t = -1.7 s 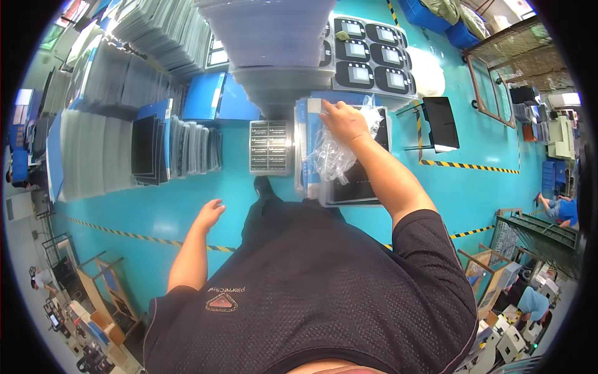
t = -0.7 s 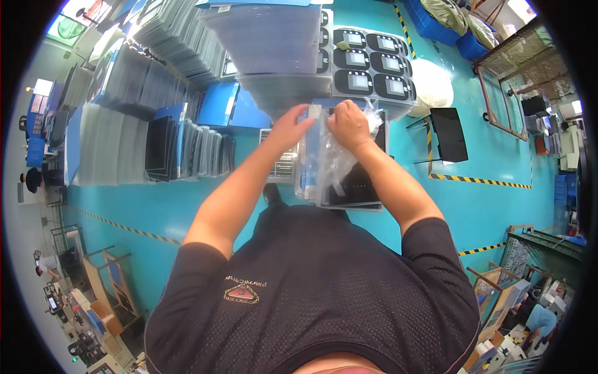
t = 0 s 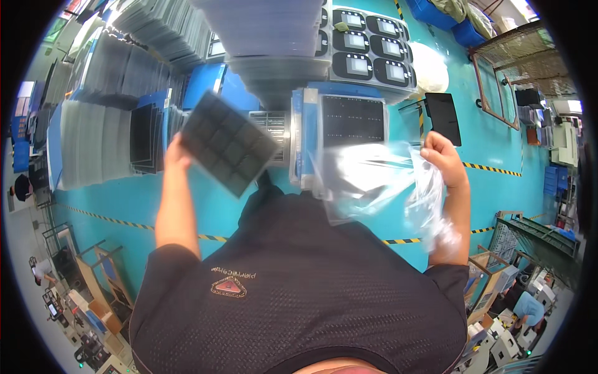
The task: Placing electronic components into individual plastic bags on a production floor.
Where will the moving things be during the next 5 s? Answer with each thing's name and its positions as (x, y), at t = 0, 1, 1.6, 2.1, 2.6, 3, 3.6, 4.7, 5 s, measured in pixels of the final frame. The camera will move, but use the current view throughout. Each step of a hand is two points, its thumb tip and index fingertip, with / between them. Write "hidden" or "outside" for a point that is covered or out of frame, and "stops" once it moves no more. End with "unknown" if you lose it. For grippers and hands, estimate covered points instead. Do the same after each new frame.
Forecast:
crumpled clear plastic film: (402, 187) (344, 151) (344, 151) (342, 147) (285, 165) (265, 186) (236, 218) (240, 215) (242, 216)
black printed panel sheet: (229, 143) (156, 138) (153, 145) (153, 145) (153, 145) (153, 145) (153, 145) hidden hidden
black printed panel sheet: (353, 131) (353, 131) (353, 131) (353, 131) (267, 127) (160, 211) (150, 161) (156, 148) (166, 151)
left hand: (179, 132)/(190, 128) (161, 141)/(151, 133) (235, 179)/(230, 169) (293, 136)/(288, 121) (239, 104)/(244, 104) (135, 209)/(139, 206) (128, 156)/(131, 157) (142, 187)/(143, 186) (152, 179)/(154, 180)
right hand: (421, 151)/(428, 153) (336, 110)/(336, 100) (329, 107)/(330, 103) (335, 99)/(337, 97) (296, 150)/(307, 146) (267, 148)/(282, 151) (240, 193)/(250, 195) (244, 193)/(255, 201) (245, 195)/(256, 203)

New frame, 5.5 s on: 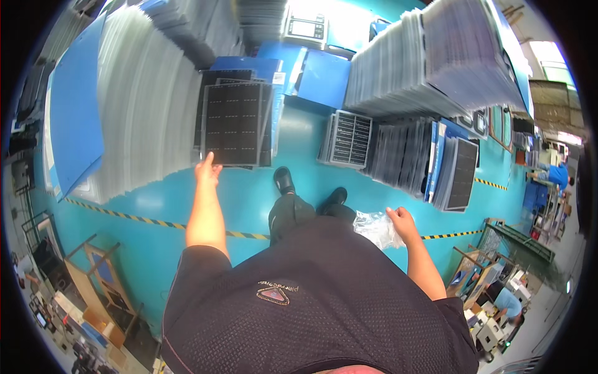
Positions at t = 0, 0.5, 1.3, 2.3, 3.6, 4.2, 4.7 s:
black printed panel sheet: (232, 124) (230, 121) (246, 113) (242, 117) (236, 136) (229, 116) (221, 111)
left hand: (211, 153)/(209, 157) (211, 150)/(210, 154) (224, 141)/(217, 146) (234, 151)/(214, 154) (226, 166)/(226, 165) (217, 156)/(203, 158) (299, 172)/(296, 164)
right hand: (388, 209)/(395, 218) (394, 219)/(395, 228) (391, 214)/(392, 220) (389, 211)/(390, 216) (388, 211)/(390, 217) (387, 210)/(389, 217) (404, 220)/(406, 227)

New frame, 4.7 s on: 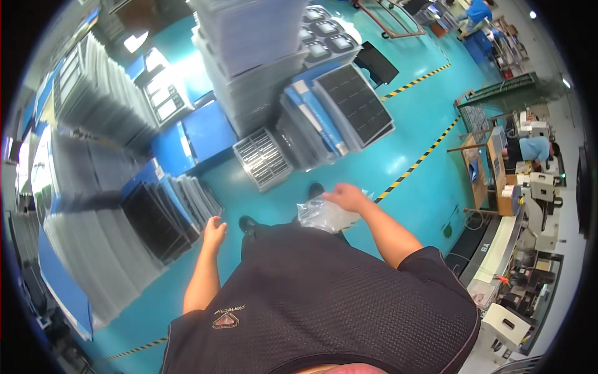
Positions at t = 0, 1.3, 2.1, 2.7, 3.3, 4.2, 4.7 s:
crumpled clear plastic film: (324, 214) (357, 126) (393, 12) (355, 35) stops
left hand: (225, 223)/(220, 217) (413, 104)/(411, 114) (394, 110)/(382, 111) (360, 131)/(353, 121) (360, 153)/(355, 125) (357, 151)/(355, 127) (352, 146)/(350, 124)
right hand: (326, 193)/(340, 194) (419, 135)/(426, 121) (416, 27)/(420, 23) (392, 129)/(393, 130) (339, 86)/(334, 70) (318, 87)/(313, 79) (319, 85)/(318, 83)

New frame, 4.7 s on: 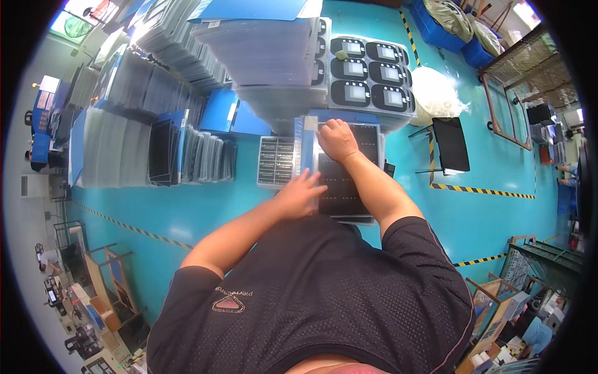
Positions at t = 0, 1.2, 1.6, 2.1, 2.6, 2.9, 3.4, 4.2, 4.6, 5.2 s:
crumpled clear plastic film: hidden (326, 143) (393, 186) (352, 168) (341, 165) (352, 169) (347, 167) (346, 183) (339, 180) (338, 175)
black printed panel sheet: (348, 170) (328, 159) (215, 190) (210, 201) (147, 164) (162, 153) stops
black printed panel sheet: hidden hidden (347, 177) (347, 177) (347, 177) (347, 177) (347, 177) (343, 173) (233, 169) (187, 205)
left hand: (311, 209)/(326, 188) (287, 115)/(295, 113) (167, 187)/(175, 181) (165, 185)/(172, 186) (145, 174)/(136, 170) (219, 218)/(215, 211) (245, 230)/(242, 222) (305, 122)/(312, 125) (193, 169)/(199, 165) (150, 179)/(153, 180)
right hand: (320, 131)/(321, 128) (339, 148)/(344, 145) (388, 124)/(398, 126) (318, 130)/(320, 120) (317, 126)/(318, 119) (324, 128)/(324, 119) (316, 130)/(320, 129) (318, 129)/(323, 129) (357, 165)/(375, 171) (326, 134)/(324, 125)

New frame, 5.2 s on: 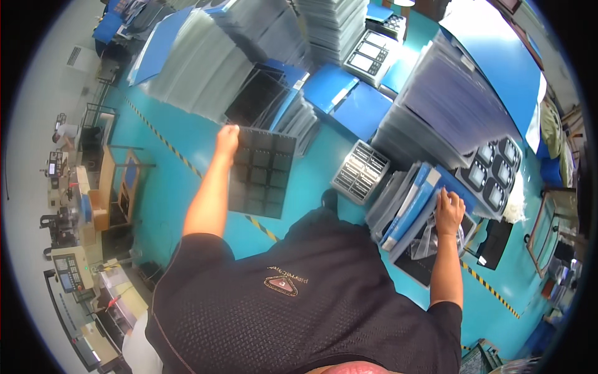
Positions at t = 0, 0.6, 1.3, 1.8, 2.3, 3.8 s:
crumpled clear plastic film: (430, 236) (429, 233) (443, 253) (436, 243) (430, 240) (463, 264)
black printed panel sheet: (261, 172) (256, 97) (256, 97) (256, 97) (256, 97) hidden
black printed panel sheet: (428, 248) (428, 248) (437, 245) (292, 165) (250, 149) (241, 118)
black printed panel sheet: hidden hidden hidden (432, 245) (432, 245) (333, 158)
left hand: (233, 124)/(235, 127) (288, 184)/(284, 170) (444, 187)/(439, 186) (252, 136)/(260, 136) (238, 97)/(235, 97) (279, 129)/(279, 129)
right hand: (441, 195)/(445, 187) (444, 190)/(447, 188) (452, 221)/(456, 219) (461, 213)/(471, 205) (440, 199)/(445, 192) (485, 244)/(489, 253)

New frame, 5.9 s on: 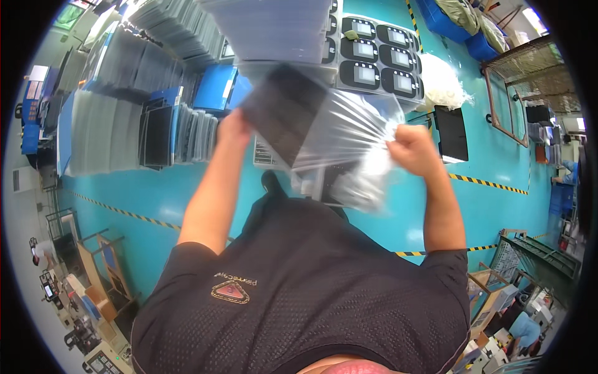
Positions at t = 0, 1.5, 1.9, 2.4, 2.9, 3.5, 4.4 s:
crumpled clear plastic film: (360, 150) (352, 159) (352, 157) (347, 155) (337, 146) (342, 146) (345, 146)
black printed panel sheet: (285, 114) (151, 136) (151, 136) (151, 136) (151, 136) hidden hidden
black printed panel sheet: (344, 182) (344, 182) (344, 182) (290, 123) (185, 168) (149, 131) (150, 136)
left hand: (233, 110)/(240, 108) (223, 171)/(219, 160) (307, 132)/(306, 122) (244, 114)/(251, 111) (152, 152)/(156, 151) (150, 150)/(141, 147) (318, 130)/(315, 120)
right hand: (380, 142)/(401, 144) (338, 118)/(338, 111) (336, 111)/(339, 108) (360, 141)/(378, 146) (328, 114)/(330, 98) (336, 115)/(336, 106) (328, 113)/(336, 108)

